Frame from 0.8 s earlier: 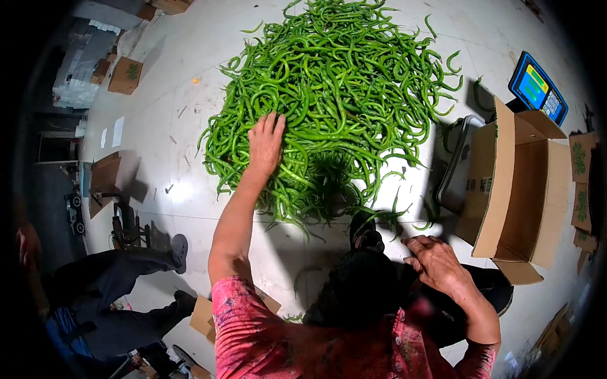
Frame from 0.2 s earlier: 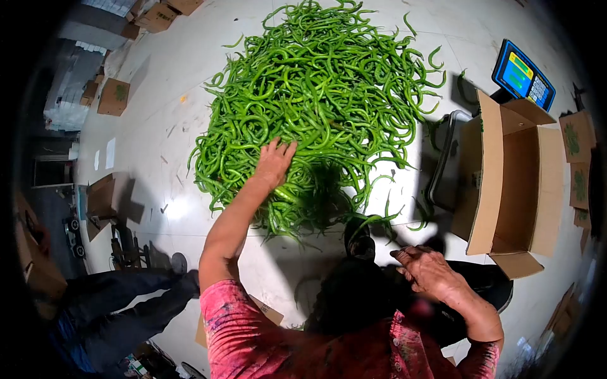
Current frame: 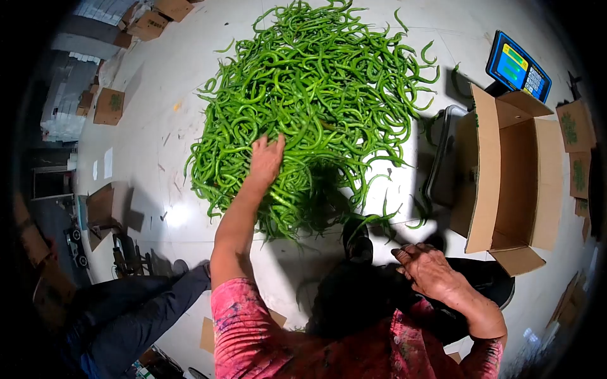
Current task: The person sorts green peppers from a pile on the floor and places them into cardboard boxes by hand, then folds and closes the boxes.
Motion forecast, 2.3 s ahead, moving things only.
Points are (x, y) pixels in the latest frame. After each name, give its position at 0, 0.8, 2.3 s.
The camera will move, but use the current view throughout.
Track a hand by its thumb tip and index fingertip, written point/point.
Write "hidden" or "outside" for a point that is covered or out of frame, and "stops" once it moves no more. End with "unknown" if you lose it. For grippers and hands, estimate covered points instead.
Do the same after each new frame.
handful of green peppers: (273, 135) (311, 156) (444, 188)
left hand: (272, 159)/(282, 135) (305, 187)/(298, 156) (417, 219)/(428, 198)
right hand: (410, 275)/(401, 257) (413, 277)/(400, 259) (426, 215)/(409, 208)

